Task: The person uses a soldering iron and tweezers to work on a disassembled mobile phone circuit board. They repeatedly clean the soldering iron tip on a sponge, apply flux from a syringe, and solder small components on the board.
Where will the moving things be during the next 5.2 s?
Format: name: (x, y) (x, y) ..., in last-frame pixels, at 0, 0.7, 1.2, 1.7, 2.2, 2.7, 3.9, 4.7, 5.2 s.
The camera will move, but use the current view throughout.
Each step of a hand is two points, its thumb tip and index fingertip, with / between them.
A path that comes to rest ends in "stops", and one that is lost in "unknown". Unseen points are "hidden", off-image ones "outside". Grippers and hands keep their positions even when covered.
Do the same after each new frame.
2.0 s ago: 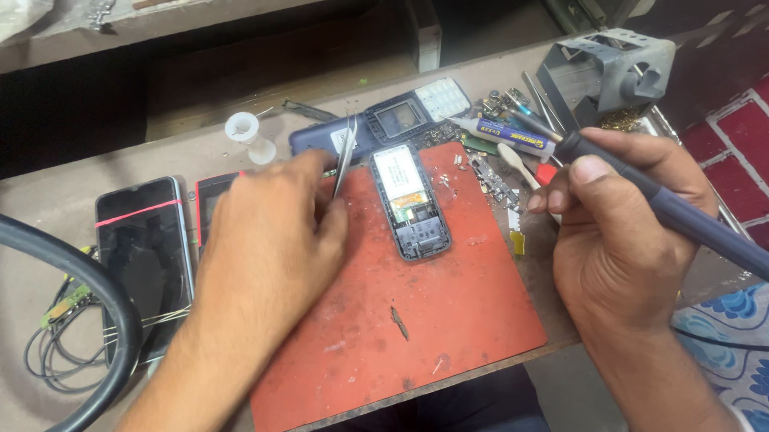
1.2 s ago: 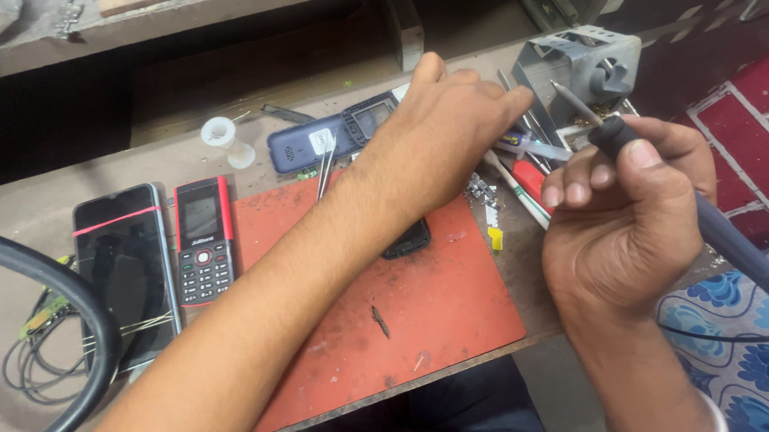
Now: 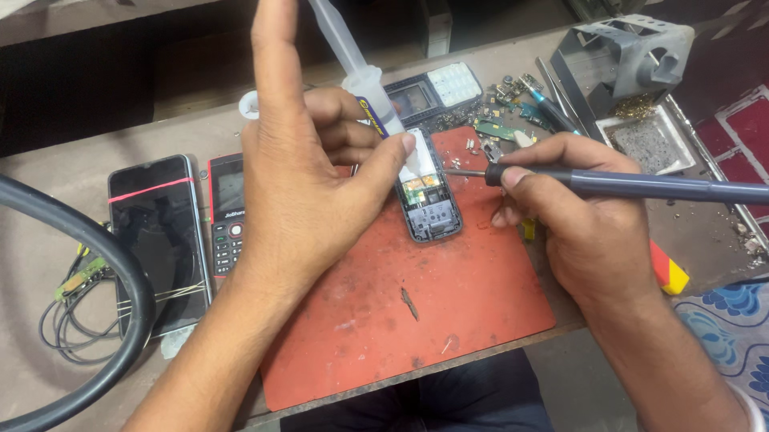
blue-grey soldering iron: (613, 184) (607, 188) (608, 190) (608, 188) (606, 188) (608, 189) (764, 204) (623, 188) (595, 194)
curved metal tweezers: (357, 168) (357, 168) (357, 168) (357, 168) (357, 168) (357, 168) hidden (351, 156) (360, 126)
flux syringe with blue label: (367, 94) (375, 101) (373, 105) (375, 102) (367, 103) (376, 101) (540, 117) (518, 119) (518, 119)
left hand: (396, 133)/outside (403, 144)/(311, 14) (393, 147)/(309, 18) (400, 145)/(311, 18) (391, 147)/(303, 6) (396, 150)/(315, 16) (483, 90)/(519, 93) (356, 173)/(323, 172) (355, 160)/(335, 164)
right hand: (518, 177)/(508, 166) (513, 183)/(502, 171) (511, 182)/(502, 170) (511, 181)/(501, 170) (510, 181)/(501, 170) (509, 183)/(499, 171) (735, 149)/(712, 136) (544, 157)/(522, 146) (485, 195)/(487, 176)

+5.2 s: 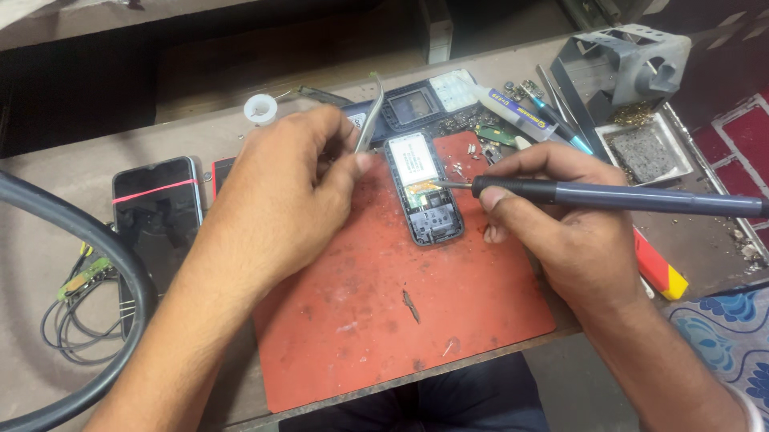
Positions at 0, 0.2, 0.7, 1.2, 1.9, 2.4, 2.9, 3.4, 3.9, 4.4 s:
blue-grey soldering iron: (601, 197) (595, 200) (590, 211) (587, 216) (585, 216) (584, 218) (585, 219) (582, 223) (584, 211) (584, 213)
curved metal tweezers: (368, 127) (371, 104) (410, 131) (404, 132) (402, 132) stops
left hand: (362, 161)/(341, 165) (383, 132)/(377, 118) (415, 168)/(406, 155) (411, 169)/(404, 157) (408, 169)/(404, 156) stops
right hand: (491, 197)/(493, 178) (487, 198)/(485, 187) (482, 209)/(482, 191) (479, 214)/(476, 194) stops

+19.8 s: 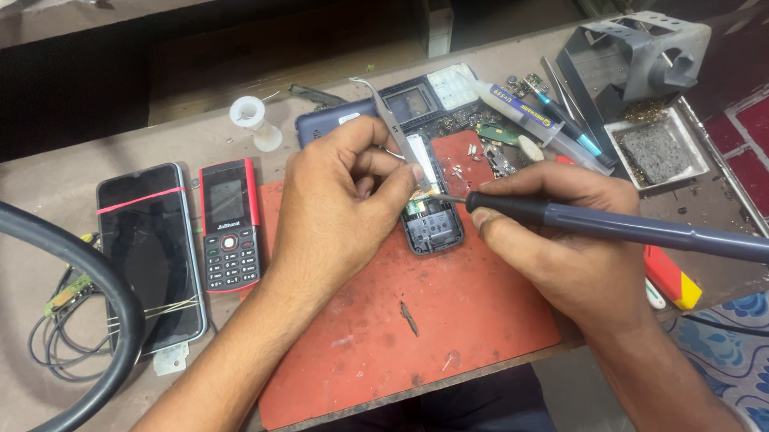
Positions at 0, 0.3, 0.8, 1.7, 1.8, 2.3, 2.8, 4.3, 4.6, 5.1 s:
blue-grey soldering iron: (596, 222) (595, 224) (592, 223) (595, 224) (594, 221) (594, 225) (592, 225) (636, 228) (670, 212) (685, 175)
curved metal tweezers: (393, 128) (393, 129) (392, 130) (393, 130) (392, 130) (393, 129) (394, 130) (359, 95) (310, 150) hidden
left hand: (409, 173)/(402, 164) (410, 171)/(401, 164) (409, 171)/(400, 164) (406, 172)/(400, 166) (409, 172)/(400, 166) (407, 172)/(401, 163) (409, 172)/(400, 166) (375, 154)/(368, 112) (317, 123)/(324, 111) (392, 222)/(457, 173)
right hand: (487, 213)/(483, 196) (484, 215)/(481, 197) (480, 216)/(480, 197) (483, 213)/(483, 197) (484, 215)/(484, 196) (483, 216)/(480, 198) (479, 218)/(479, 200) (518, 193)/(520, 172) (558, 176)/(551, 159) (611, 139)/(582, 165)

